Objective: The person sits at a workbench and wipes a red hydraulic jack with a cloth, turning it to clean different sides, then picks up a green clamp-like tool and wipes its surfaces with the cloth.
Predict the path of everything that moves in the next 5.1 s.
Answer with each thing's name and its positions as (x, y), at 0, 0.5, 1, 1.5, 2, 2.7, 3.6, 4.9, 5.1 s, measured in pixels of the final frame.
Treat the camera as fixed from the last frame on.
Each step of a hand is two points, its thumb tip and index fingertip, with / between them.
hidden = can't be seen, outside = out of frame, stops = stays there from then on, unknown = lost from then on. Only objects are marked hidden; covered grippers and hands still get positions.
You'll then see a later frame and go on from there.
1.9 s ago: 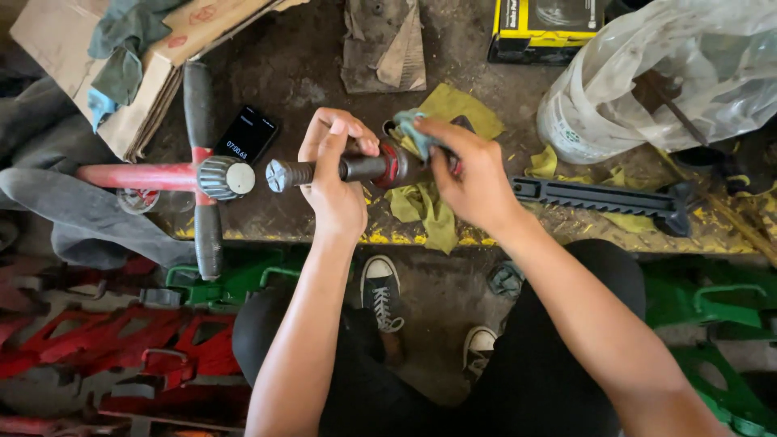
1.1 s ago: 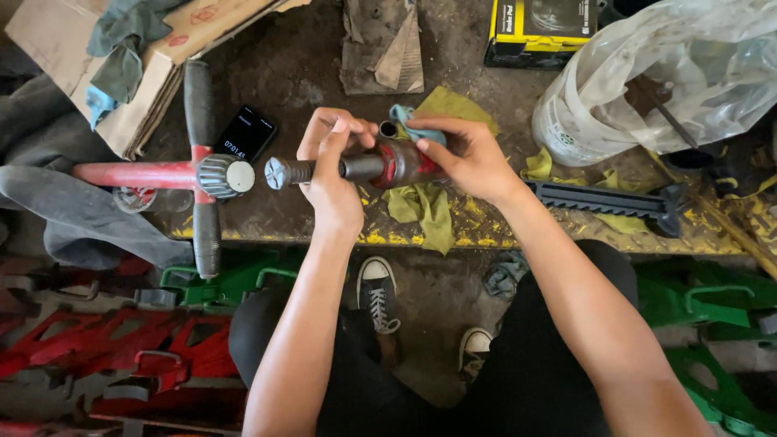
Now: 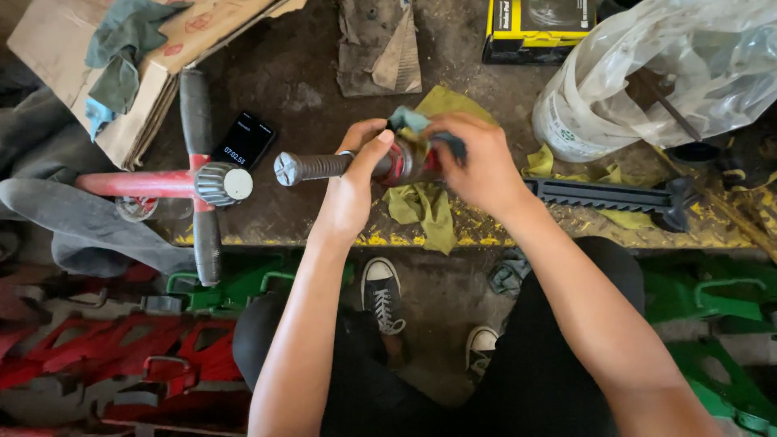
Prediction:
red hydraulic bottle jack: (395, 161) (406, 160) (408, 156) (407, 159) (407, 158) (407, 157) (396, 164) (436, 52) (436, 52)
blue and yellow cloth wad: (422, 130) (448, 133) (448, 130) (446, 133) (473, 132) (465, 171) (408, 126) hidden hidden
left hand: (382, 136)/(389, 126) (410, 139)/(399, 129) (414, 137)/(402, 128) (416, 140)/(402, 130) (416, 141)/(404, 133) (420, 141)/(406, 129) (380, 131)/(380, 108) (462, 158)/(448, 134) (499, 158)/(493, 148)
right hand: (442, 146)/(430, 131) (464, 163)/(454, 124) (474, 134)/(451, 117) (454, 137)/(443, 124) (468, 140)/(472, 115) (474, 183)/(470, 161) (403, 184)/(415, 129) (463, 112)/(471, 99) (477, 118)/(485, 103)

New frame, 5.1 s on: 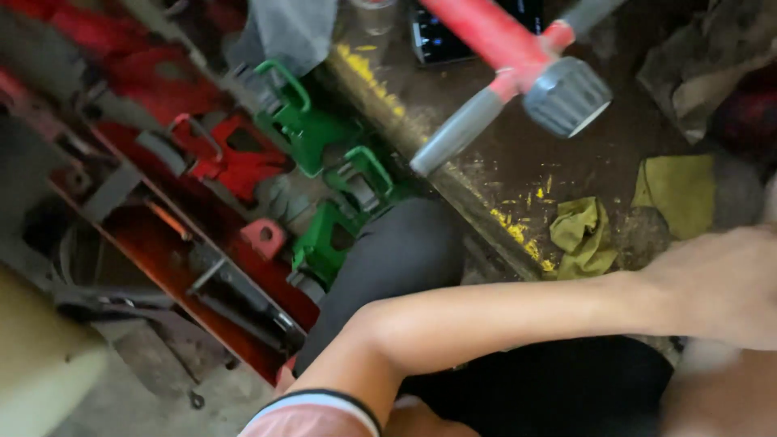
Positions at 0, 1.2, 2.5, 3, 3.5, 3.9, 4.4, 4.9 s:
green jack stand: (322, 244) (322, 293) (336, 294) (350, 320) (325, 397) (402, 436) outside (728, 349)
left hand: outside (332, 304)/(285, 264) (294, 277)/(312, 276) (313, 268)/(329, 271) (284, 374)/(285, 395) outside unknown
right hand: (697, 203)/(715, 196) outside outside outside outside (408, 422)/(431, 382) outside (678, 292)/(686, 270)

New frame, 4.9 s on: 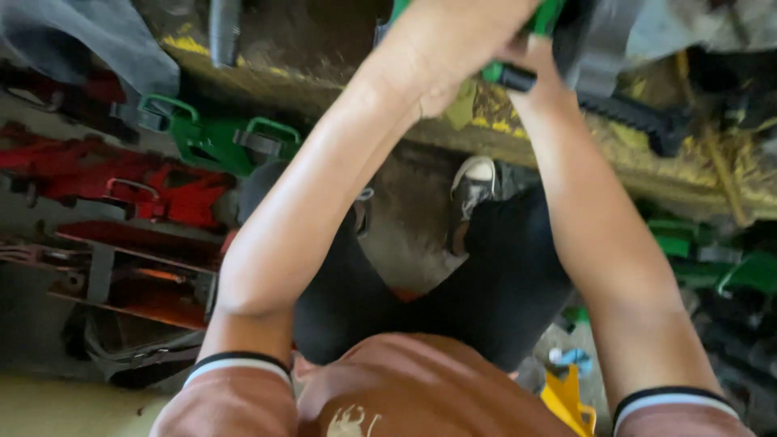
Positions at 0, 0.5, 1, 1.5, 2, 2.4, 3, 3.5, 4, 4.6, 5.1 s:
blue and yellow cloth wad: hidden hidden hidden outside outside outside hidden hidden hidden outside (476, 20)
green jack stand: (522, 27) (473, 20) (439, 1) outside outside outside stops
left hand: (546, 16)/(552, 17) outside outside outside outside outside outside outside stops
right hand: (490, 23)/(492, 6) (448, 15)/outside outside outside outside outside outside outside outside outside (482, 37)/(492, 8)

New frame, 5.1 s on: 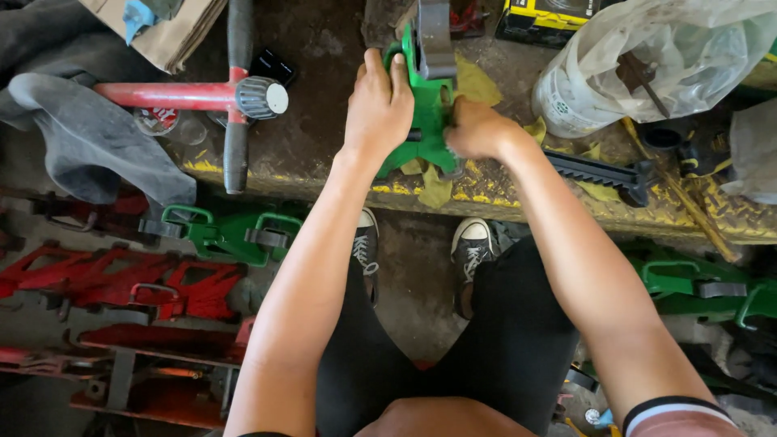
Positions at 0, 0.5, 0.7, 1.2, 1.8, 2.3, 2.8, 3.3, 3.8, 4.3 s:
blue and yellow cloth wad: (449, 124) (435, 158) (445, 156) (459, 140) (460, 21) (422, 11) (455, 72) (373, 20) (398, 43) (397, 56)
green jack stand: (425, 109) (424, 108) (424, 108) (421, 110) (423, 111) (419, 111) (402, 115) (402, 115) (409, 118) (411, 116)
left hand: (399, 59)/(386, 67) (397, 58)/(387, 65) (397, 55)/(384, 59) (396, 58)/(381, 64) (397, 60)/(384, 66) (397, 60)/(382, 65) (368, 25)/(370, 15) (367, 21)/outside (401, 67)/(402, 30) (399, 74)/(400, 42)
right hand: (455, 137)/(461, 113) (444, 161)/(453, 150) (456, 154)/(457, 134) (468, 147)/(473, 130) (465, 43)/(477, 13) (412, 53)/(422, 14) (435, 73)/(467, 28) (411, 83)/outside (409, 84)/outside (412, 94)/(446, 2)

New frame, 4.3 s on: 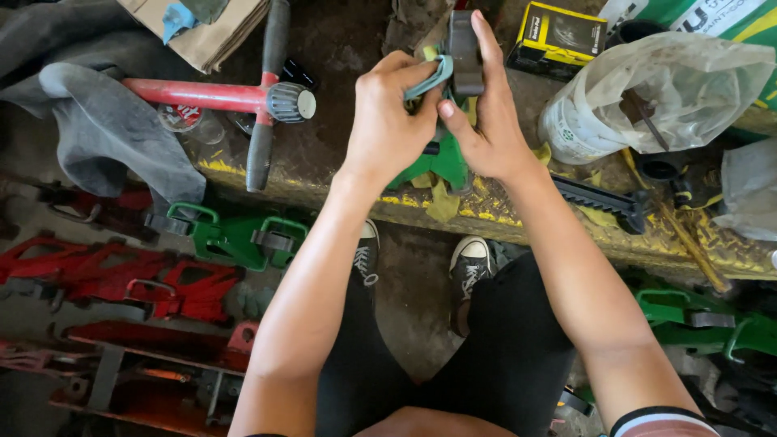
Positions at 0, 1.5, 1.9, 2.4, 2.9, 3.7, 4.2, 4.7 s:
blue and yellow cloth wad: (431, 73) (370, 61) (379, 68) (388, 76) (397, 83) (405, 63) (414, 117) (503, 54)
left hand: (431, 89)/(435, 60) (392, 66)/(394, 38) (414, 66)/(416, 45) (411, 128)/(412, 120) (399, 120)/(396, 129) (407, 101)/(403, 100) (411, 86)/(442, 85) (430, 55)/(432, 37)
right hand: (443, 108)/(481, 28) (391, 120)/(413, 25) (381, 136)/(387, 63) (379, 145)/(371, 80) (382, 143)/(381, 74) (382, 140)/(393, 69) (405, 128)/(417, 88) (507, 64)/(513, 39)

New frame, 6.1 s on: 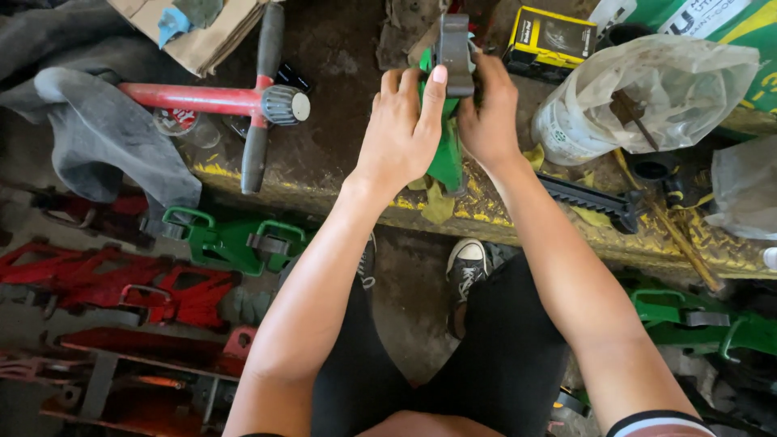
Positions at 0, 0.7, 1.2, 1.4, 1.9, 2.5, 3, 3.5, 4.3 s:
blue and yellow cloth wad: (472, 58) (475, 59) (476, 64) (472, 73) (456, 116) (455, 122) (461, 115) (465, 114) (469, 107)
left hand: (443, 88)/(439, 74) (437, 81)/(430, 88) (439, 83)/(430, 96) (438, 85)/(432, 94) (439, 91)/(435, 84) (439, 85)/(432, 88) stops
right hand: (471, 87)/(468, 49) (465, 74)/(457, 61) (468, 69)/(457, 68) (462, 78)/(459, 81) (461, 96)/(462, 113) (458, 102)/(462, 116) (465, 99)/(462, 90) (465, 100)/(463, 84) (464, 104)/(460, 96)

